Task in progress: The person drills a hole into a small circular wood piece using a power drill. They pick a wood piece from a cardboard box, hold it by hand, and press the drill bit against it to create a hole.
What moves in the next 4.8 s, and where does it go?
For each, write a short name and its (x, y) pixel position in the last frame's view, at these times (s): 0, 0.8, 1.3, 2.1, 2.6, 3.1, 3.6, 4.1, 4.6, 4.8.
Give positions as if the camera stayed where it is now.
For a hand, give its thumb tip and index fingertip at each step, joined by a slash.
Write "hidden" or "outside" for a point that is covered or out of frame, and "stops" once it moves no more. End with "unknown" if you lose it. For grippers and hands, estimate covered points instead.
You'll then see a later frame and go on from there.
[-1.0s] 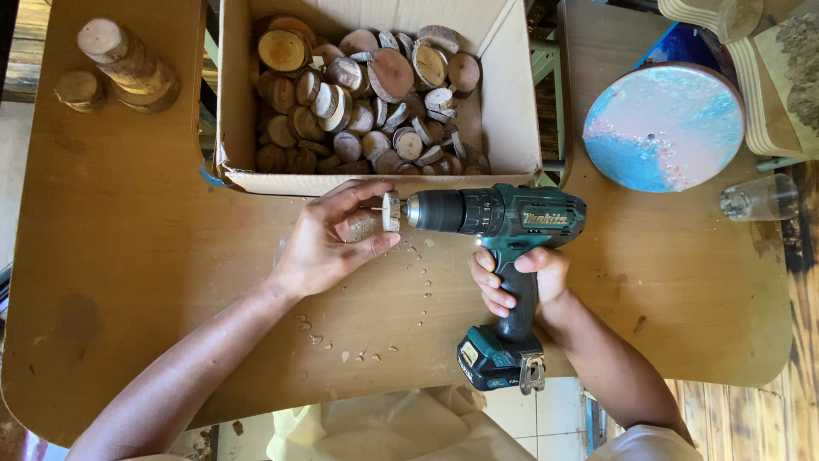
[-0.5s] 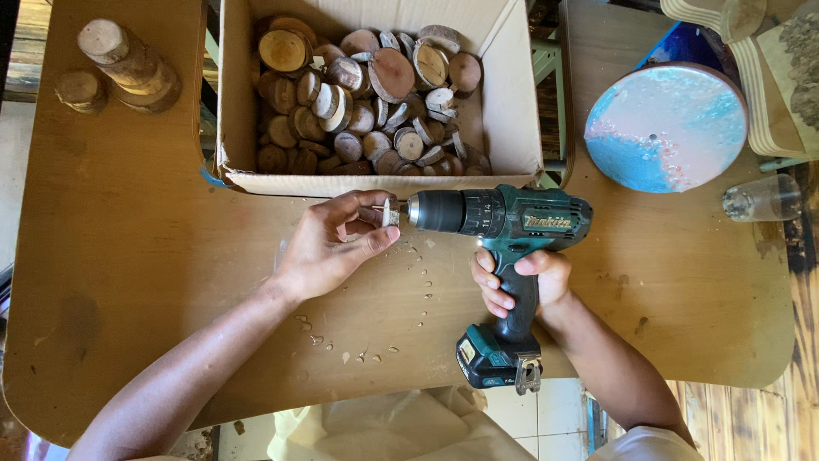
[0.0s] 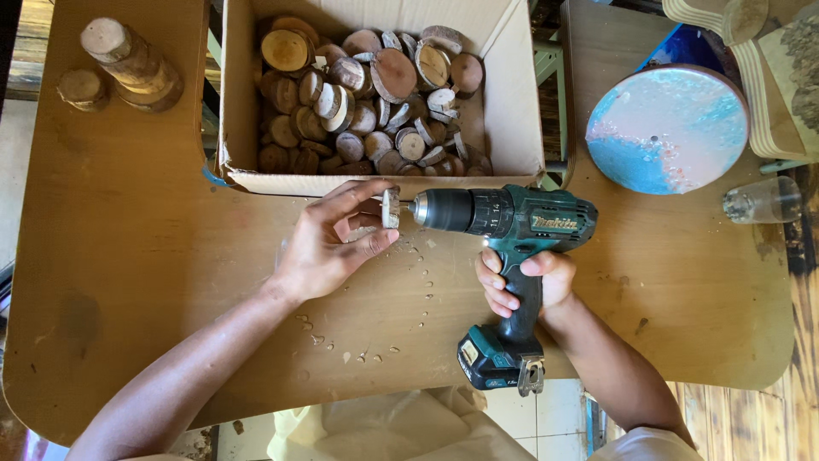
teal Makita cordless drill: (526, 241) (521, 238) (519, 241) (519, 241) (518, 242) (525, 232) (511, 232) (507, 231) stops
small round wood slice: (390, 209) (386, 210) (390, 212) (391, 213) (392, 215) (361, 191) (349, 181) (368, 198) (361, 199) (324, 176)
left hand: (391, 237)/(389, 185) (390, 233)/(389, 183) (391, 238)/(391, 190) (396, 240)/(393, 190) (393, 243)/(394, 194) (353, 202)/(375, 168) (321, 179)/(357, 163) (343, 202)/(371, 187) (355, 204)/(368, 184) (315, 182)/(322, 154)
right hand: (532, 272)/(497, 266) (532, 271)/(496, 267) (529, 272)/(494, 268) (528, 274)/(492, 268) (525, 276)/(490, 270) (536, 261)/(498, 252) (526, 261)/(485, 255) (521, 260)/(469, 253) stops

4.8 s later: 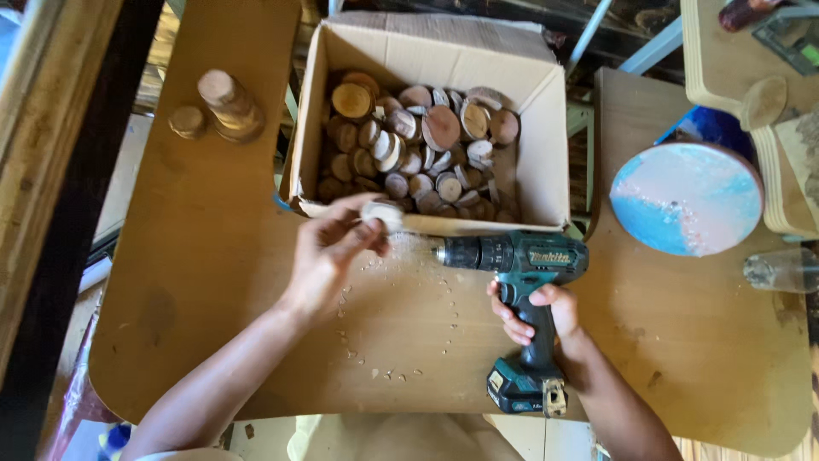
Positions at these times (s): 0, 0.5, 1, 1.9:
small round wood slice: (383, 216) (189, 122) (158, 91) (186, 113)
left hand: (375, 222)/(382, 198) (205, 140)/(181, 108) (175, 108)/(148, 81) (201, 127)/(172, 97)

